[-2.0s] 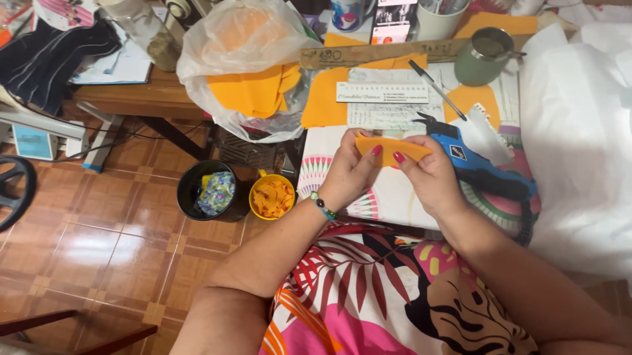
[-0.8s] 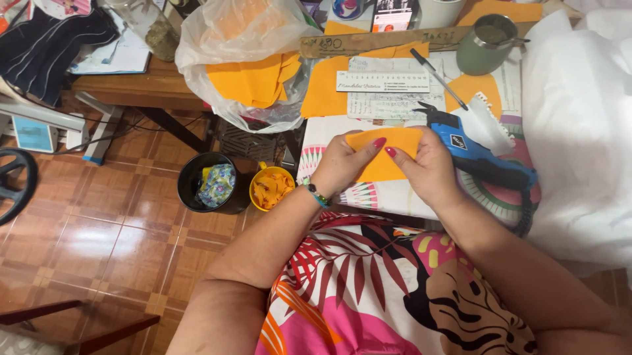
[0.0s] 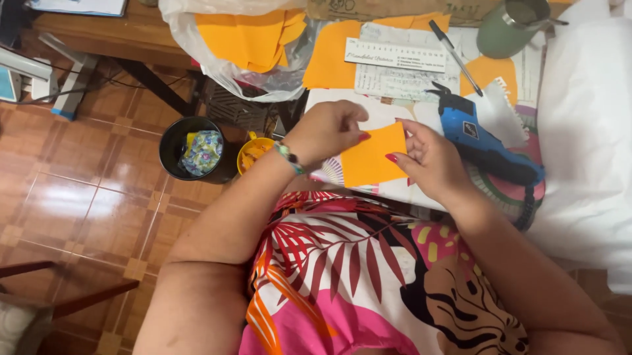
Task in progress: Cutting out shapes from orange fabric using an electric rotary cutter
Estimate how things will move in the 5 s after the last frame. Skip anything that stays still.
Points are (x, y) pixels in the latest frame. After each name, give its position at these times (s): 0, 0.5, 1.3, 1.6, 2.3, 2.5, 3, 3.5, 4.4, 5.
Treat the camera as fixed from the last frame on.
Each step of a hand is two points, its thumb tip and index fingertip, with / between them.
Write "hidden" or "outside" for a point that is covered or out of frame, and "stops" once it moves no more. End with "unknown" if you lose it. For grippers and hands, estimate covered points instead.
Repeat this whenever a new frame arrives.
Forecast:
blue and black electric cutter: (484, 144) (484, 144) (484, 144) (484, 144) (484, 144) (484, 144) (469, 141) (463, 155) (451, 182) (439, 187)
left hand: (364, 141)/(365, 124) (284, 103)/(287, 86) (390, 143)/(388, 136) (388, 140)/(386, 137) (386, 142)/(385, 137) (392, 143)/(393, 138) (399, 142)/(399, 144) (397, 133)/(403, 136) (392, 127)/(398, 119) (390, 136)/(400, 131)
right hand: (394, 156)/(398, 122) (392, 155)/(390, 125) (400, 156)/(406, 125) (397, 157)/(403, 124) (404, 158)/(412, 124) (404, 161)/(410, 127) (451, 157)/(469, 122) (464, 181)/(476, 137) (444, 209)/(463, 168) (426, 210)/(448, 169)

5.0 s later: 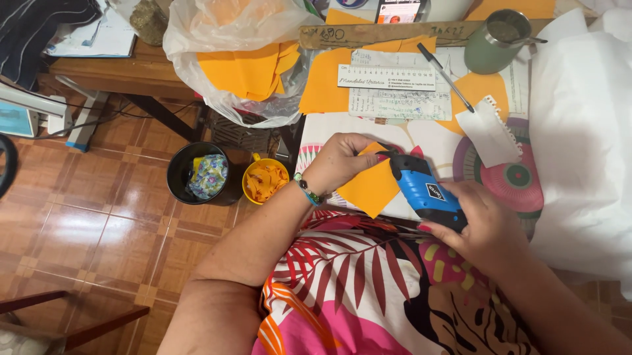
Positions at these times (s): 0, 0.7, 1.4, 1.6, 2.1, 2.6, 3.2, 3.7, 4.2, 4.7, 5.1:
blue and black electric cutter: (436, 202) (434, 195) (436, 190) (436, 189) (434, 189) (433, 189) (431, 188) (431, 188) (431, 189) (445, 176) (457, 169)
stack of orange fabric squares: (371, 181) (374, 182) (380, 181) (379, 181) (378, 182) (377, 182) (376, 183) (375, 185) (376, 186) (382, 187) (388, 181)
right hand: (424, 227)/(442, 185) (426, 224)/(442, 182) (432, 217)/(447, 175) (429, 213)/(446, 173) (429, 212)/(445, 172) (427, 213)/(444, 172) (425, 213)/(442, 171) (423, 215)/(441, 172) (424, 215)/(442, 172) (437, 210)/(449, 169) (450, 194)/(469, 147)

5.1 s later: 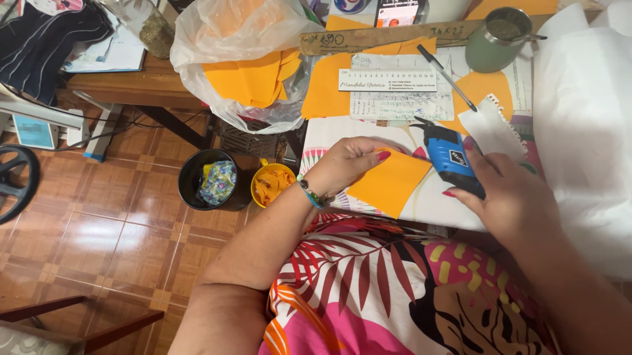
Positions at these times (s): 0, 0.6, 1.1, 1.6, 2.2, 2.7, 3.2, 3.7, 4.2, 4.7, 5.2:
blue and black electric cutter: (460, 168) (482, 167) stops
stack of orange fabric squares: (390, 181) (413, 187) (407, 205) (345, 221) (369, 179) (371, 182) stops
left hand: (387, 154)/(403, 154) (415, 182)/(421, 161) (398, 200)/(403, 191) (327, 211)/(332, 203) (364, 171)/(368, 164) (363, 174)/(367, 165) (365, 175)/(368, 160) (362, 176)/(376, 151) (364, 178)/(373, 164) (362, 175)/(376, 147) (365, 181)/(365, 169)
right hand: (455, 193)/(472, 145) (419, 185)/(422, 163) (422, 200)/(415, 188) (332, 179)/(328, 152) (433, 248)/(439, 248) (392, 167)/(397, 159) (395, 166)/(386, 153) (389, 180)/(383, 175) (389, 176)/(386, 170) (389, 169)/(381, 160) (393, 171)/(389, 168)

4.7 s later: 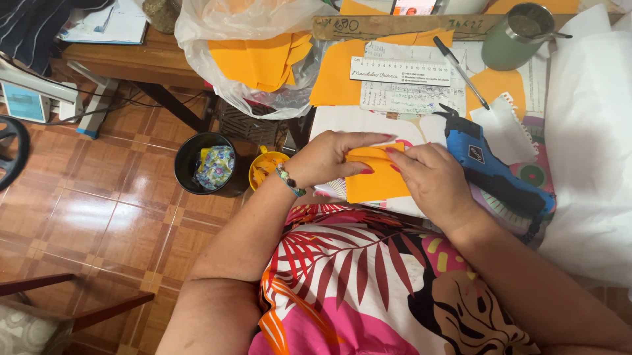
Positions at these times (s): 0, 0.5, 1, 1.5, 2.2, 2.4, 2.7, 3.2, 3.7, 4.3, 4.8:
blue and black electric cutter: (492, 167) (492, 167) (492, 167) (492, 167) (492, 167) (492, 167) (490, 166) (481, 159) (483, 157) (485, 145) (485, 145)
stack of orange fabric squares: (376, 178) (377, 178) (299, 145) (366, 186) (415, 109) (387, 69) stops
left hand: (372, 167)/(389, 139) (374, 174)/(374, 162) (302, 149)/(295, 145) (362, 199)/(359, 194) (423, 102)/(432, 93) (388, 64)/(398, 49) (414, 71)/(420, 55) (426, 16)/(445, 9) (228, 76)/(226, 69) (320, 94)/(316, 73) (326, 81)/(318, 69)
right hand: (398, 163)/(391, 153) (402, 165)/(399, 162) (391, 151)/(389, 128) (386, 179)/(382, 141) (441, 197)/(439, 184) (444, 197)/(438, 187) (480, 174)/(501, 142) (469, 182)/(489, 143) (475, 181)/(493, 140) (449, 160)/(457, 124) (369, 110)/(374, 70)

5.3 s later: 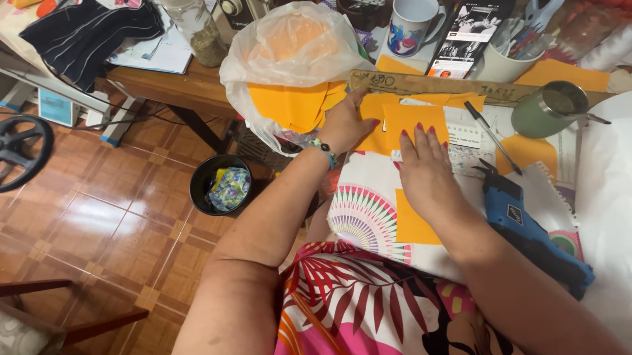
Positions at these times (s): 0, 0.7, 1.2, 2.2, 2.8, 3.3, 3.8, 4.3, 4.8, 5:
left hand: (377, 118)/(367, 90) (349, 154)/(355, 113) (344, 150)/(348, 116) (354, 148)/(351, 125) (348, 147)/(347, 119) (345, 148)/(346, 119) (344, 147)/(347, 120) (343, 135)/(346, 121) (351, 143)/(350, 120) (356, 144)/(352, 117)
right hand: (405, 164)/(404, 136) (375, 158)/(368, 133) (357, 148)/(356, 130) (364, 142)/(361, 134) (376, 135)/(375, 132) (379, 130)/(377, 132) (378, 134)/(375, 133) stops

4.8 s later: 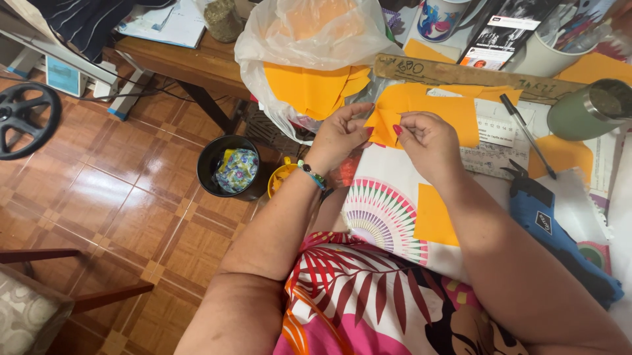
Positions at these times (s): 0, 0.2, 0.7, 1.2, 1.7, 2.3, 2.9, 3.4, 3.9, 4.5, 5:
single orange fabric square: (436, 216) (436, 216) (436, 216) (436, 216) (436, 216) (438, 207) (585, 280) (454, 234) (434, 210) (434, 210) (434, 216)
dome-shaped orange fabric piece: (392, 114) (390, 113) (402, 111) (399, 109) (395, 116) (385, 143) (457, 207) (448, 199) stops
left hand: (371, 133)/(372, 108) (378, 135)/(375, 105) (395, 133)/(409, 121) (395, 129)/(400, 124) (416, 101)/(419, 100) (374, 118)/(372, 116) (434, 224)/(448, 214) (434, 259)/(421, 227) (423, 223)/(423, 218) (424, 216)/(429, 215) (423, 217)/(428, 214)
right hand: (402, 127)/(401, 123) (401, 129)/(398, 123) (418, 144)/(420, 115) (417, 156)/(415, 122) (436, 157)/(422, 122) (424, 270)/(438, 202) outside/(631, 317) (431, 250)/(433, 219) (431, 249)/(438, 218) (436, 239)/(437, 229) (448, 240)/(444, 236)

